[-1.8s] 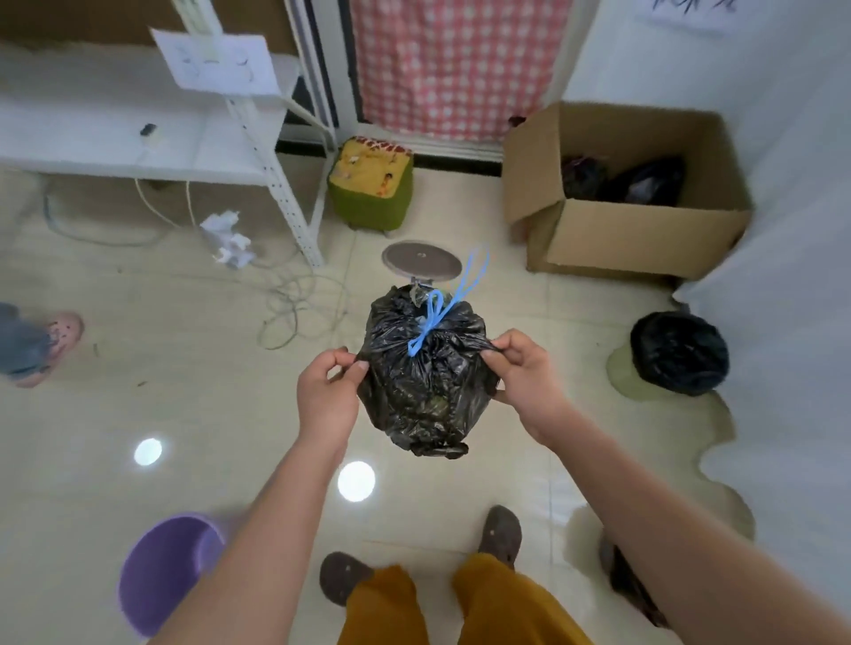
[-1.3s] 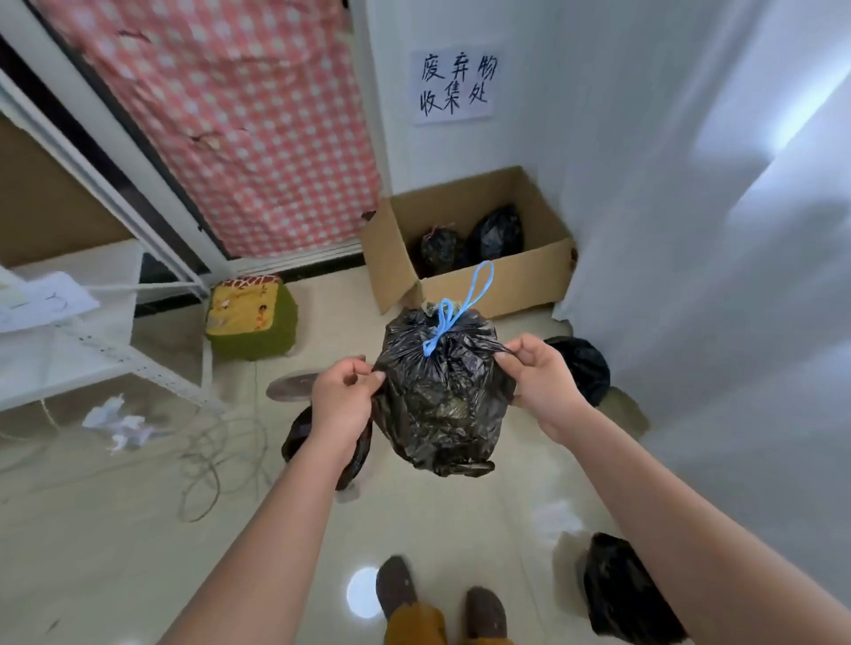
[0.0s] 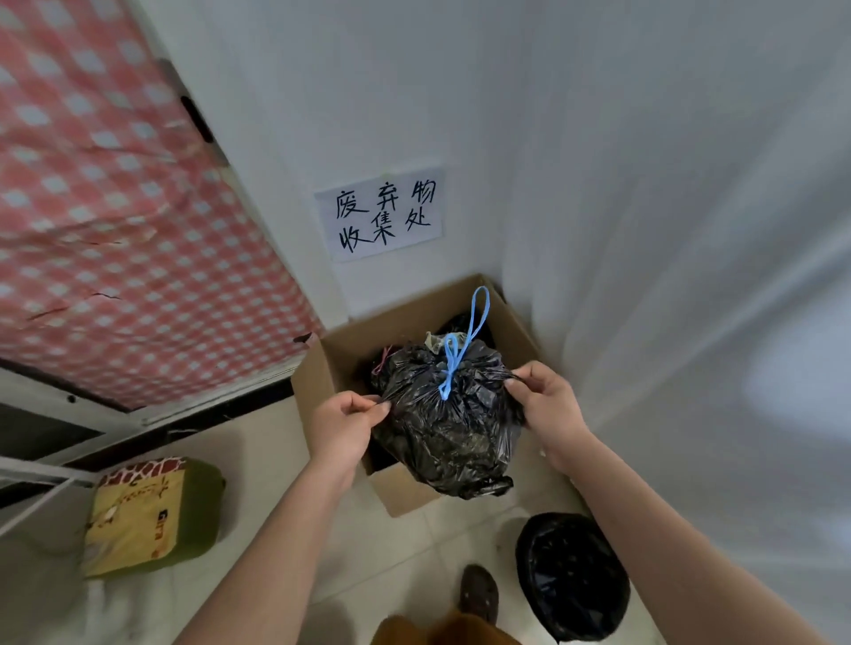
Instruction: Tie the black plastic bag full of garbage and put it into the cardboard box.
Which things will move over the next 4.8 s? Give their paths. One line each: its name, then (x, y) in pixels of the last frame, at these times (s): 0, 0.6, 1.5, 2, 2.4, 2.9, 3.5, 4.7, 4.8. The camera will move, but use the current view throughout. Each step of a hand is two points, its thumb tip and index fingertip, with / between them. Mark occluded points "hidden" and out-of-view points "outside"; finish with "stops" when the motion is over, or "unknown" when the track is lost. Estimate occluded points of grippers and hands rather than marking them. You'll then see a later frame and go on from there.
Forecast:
full black garbage bag with blue tie: (449, 418) (432, 336) (458, 364) (470, 366) (461, 371) (455, 383) (465, 359) hidden hidden
left hand: (388, 402)/(380, 411) (394, 350)/(395, 353) (434, 383)/(436, 385) (445, 380)/(445, 382) (433, 387)/(435, 390) (422, 396)/(416, 392) (397, 392)/(370, 375) outside outside
right hand: (505, 382)/(505, 387) (472, 333)/(466, 330) (487, 358)/(483, 355) (499, 362)/(496, 359) (488, 367)/(484, 365) (479, 393)/(478, 383) (411, 389)/(407, 350) outside outside

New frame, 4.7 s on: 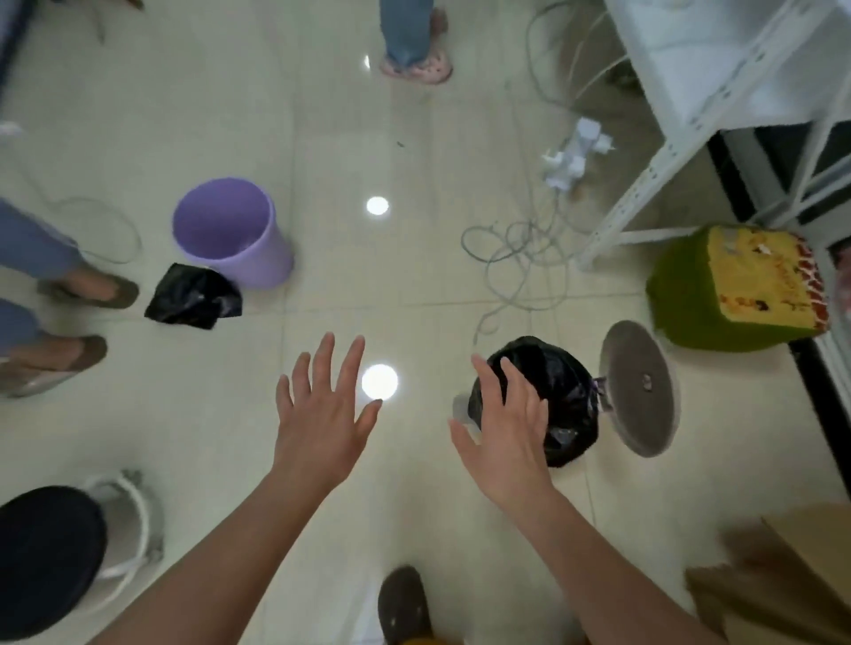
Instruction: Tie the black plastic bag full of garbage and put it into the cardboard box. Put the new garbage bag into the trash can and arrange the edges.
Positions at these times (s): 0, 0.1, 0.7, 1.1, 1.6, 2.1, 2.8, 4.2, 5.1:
empty black garbage bag: (194, 297) (194, 297) (194, 297) (194, 297) (194, 297) (201, 298) (201, 301) (179, 191) (204, 198)
left hand: (376, 396)/(352, 336) (315, 373)/(286, 318) (216, 256)/(181, 227) (179, 236)/(151, 211) (173, 256)/(149, 242) (181, 281)/(164, 272) (159, 291)/(159, 292) (136, 196)/(109, 191) (188, 194)/(185, 190)
right hand: (453, 414)/(477, 353) (401, 384)/(421, 322) (276, 229)/(281, 188) (220, 206)/(228, 174) (197, 213)/(198, 188) (153, 243)/(142, 220) (165, 254)/(154, 233) (210, 192)/(205, 185) (209, 185)/(205, 183)

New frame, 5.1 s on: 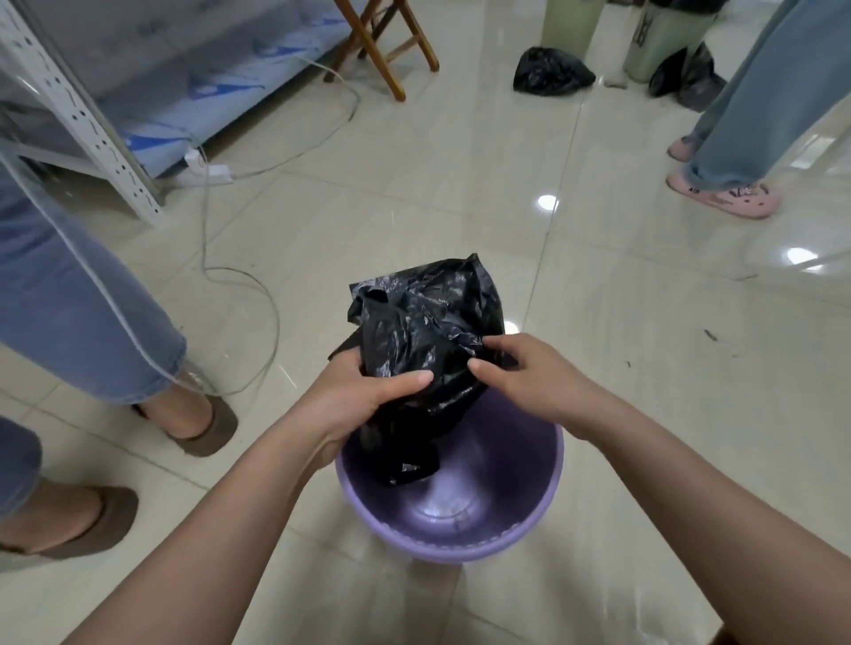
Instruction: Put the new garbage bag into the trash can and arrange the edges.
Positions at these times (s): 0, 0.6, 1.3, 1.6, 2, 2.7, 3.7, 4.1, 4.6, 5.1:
empty black garbage bag: (423, 352) (418, 382) (426, 382) (443, 383) (451, 395) (404, 400) (444, 405) (438, 405) (446, 389) (447, 394)
left hand: (433, 379)/(421, 357) (389, 348)/(389, 347) (366, 327)/(386, 325) (359, 326)/(378, 320) (431, 373)/(432, 361) (330, 327)/(341, 339) (457, 403)/(414, 360) (380, 379)/(384, 382) (353, 392)/(353, 359) (404, 391)/(404, 340)
right hand: (468, 360)/(460, 351) (452, 421)/(459, 434) (445, 386)/(442, 405) (444, 381)/(448, 415) (428, 374)/(422, 387) (415, 353)/(396, 357) (538, 370)/(534, 362) (553, 369)/(523, 354) (549, 385)/(565, 400) (502, 393)/(504, 332)

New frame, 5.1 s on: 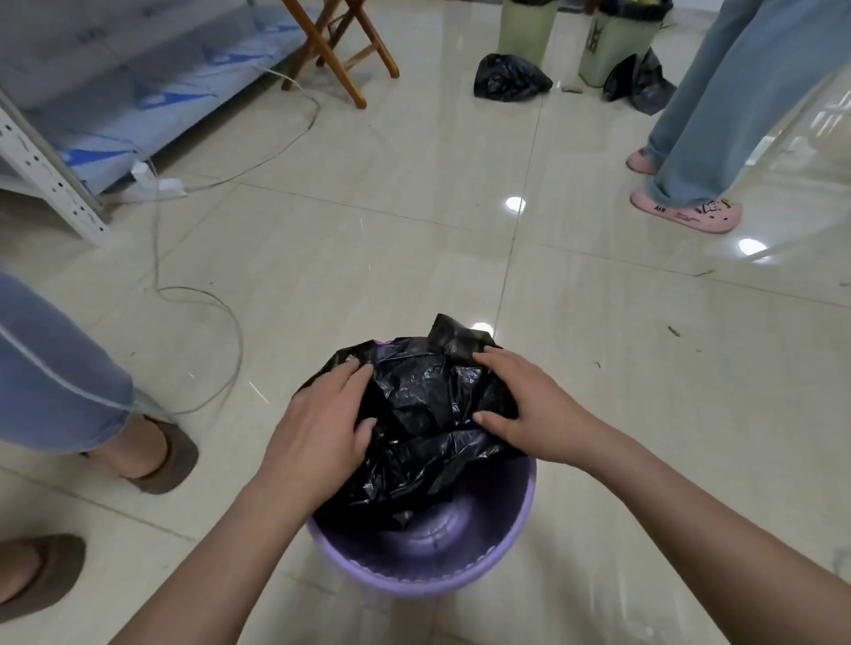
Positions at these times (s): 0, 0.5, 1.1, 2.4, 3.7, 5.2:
empty black garbage bag: (415, 419) (414, 431) (413, 431) (428, 394) (426, 392) (441, 470)
purple plastic trash can: (425, 529) (425, 529) (427, 544) (445, 514) hidden hidden
left hand: (371, 416)/(369, 362) (353, 420)/(351, 385) (381, 478)/(361, 389) (396, 496)/(397, 453) (372, 489)/(377, 389) (395, 440)/(392, 388)
right hand: (474, 412)/(473, 348) (487, 438)/(471, 364) (470, 436)/(473, 357) (518, 458)/(515, 426) (517, 450)/(542, 441) (476, 432)/(507, 341)

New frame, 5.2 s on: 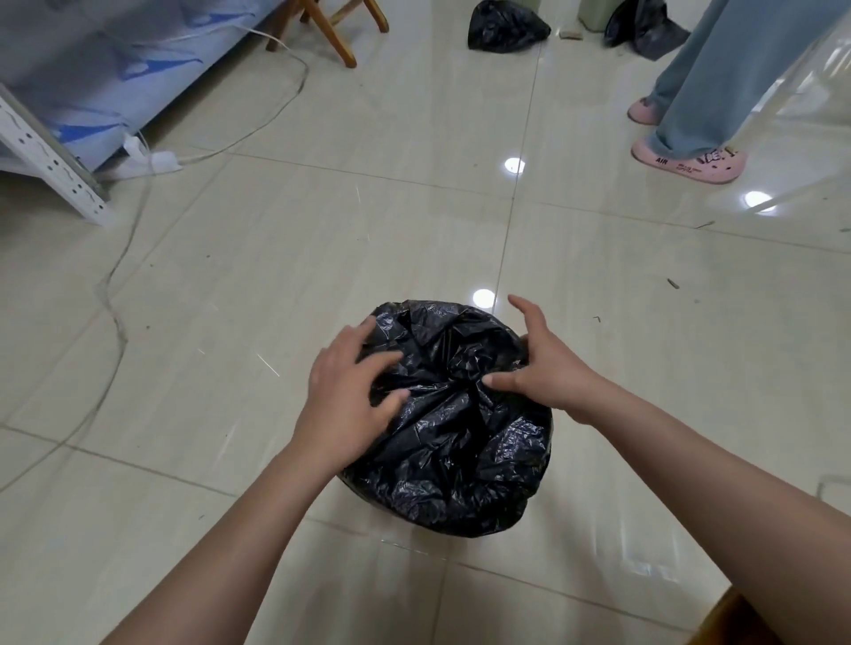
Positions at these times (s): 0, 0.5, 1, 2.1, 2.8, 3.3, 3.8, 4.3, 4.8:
empty black garbage bag: (449, 415) (445, 409) (449, 398) (457, 409) (443, 394) (446, 381) (472, 391) (465, 387) (465, 387)
left hand: (406, 390)/(401, 342) (386, 423)/(397, 395) (365, 377)/(347, 399) (414, 394)/(362, 320) (411, 433)/(346, 329) (386, 372)/(363, 326) (387, 353)/(383, 316) (387, 354)/(346, 307) (480, 417)/(433, 314)
right hand: (481, 379)/(508, 294) (519, 372)/(505, 297) (532, 357)/(539, 283) (494, 397)/(534, 313) (515, 401)/(523, 339) (510, 395)/(525, 333) (520, 370)/(548, 340) (516, 359)/(563, 286) (574, 419)/(606, 310)

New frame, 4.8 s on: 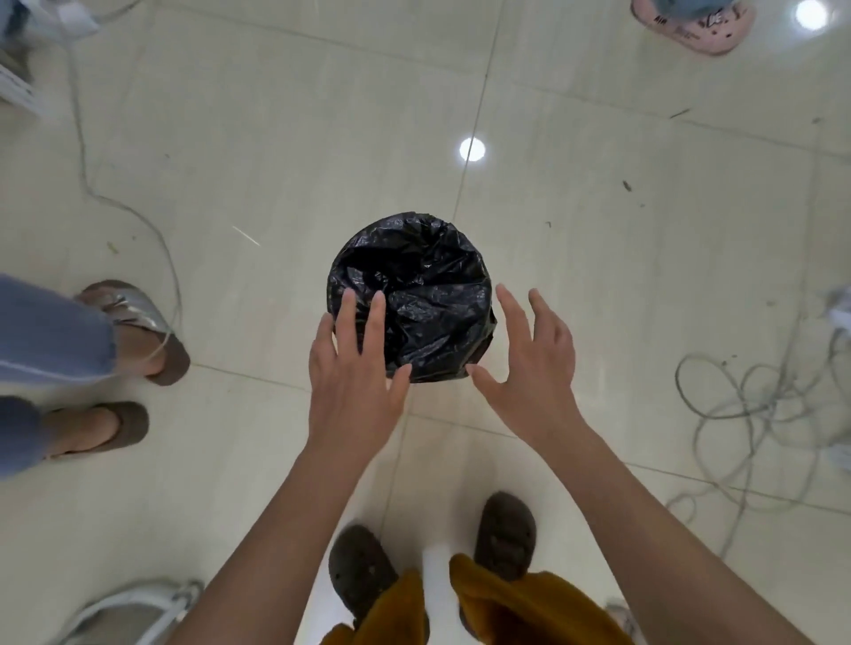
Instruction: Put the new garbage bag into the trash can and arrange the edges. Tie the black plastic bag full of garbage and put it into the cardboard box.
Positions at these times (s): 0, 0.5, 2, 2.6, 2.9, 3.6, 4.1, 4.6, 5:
left hand: (407, 364)/(374, 294) (605, 207)/outside unknown
right hand: (470, 362)/(503, 286) (845, 297)/outside unknown

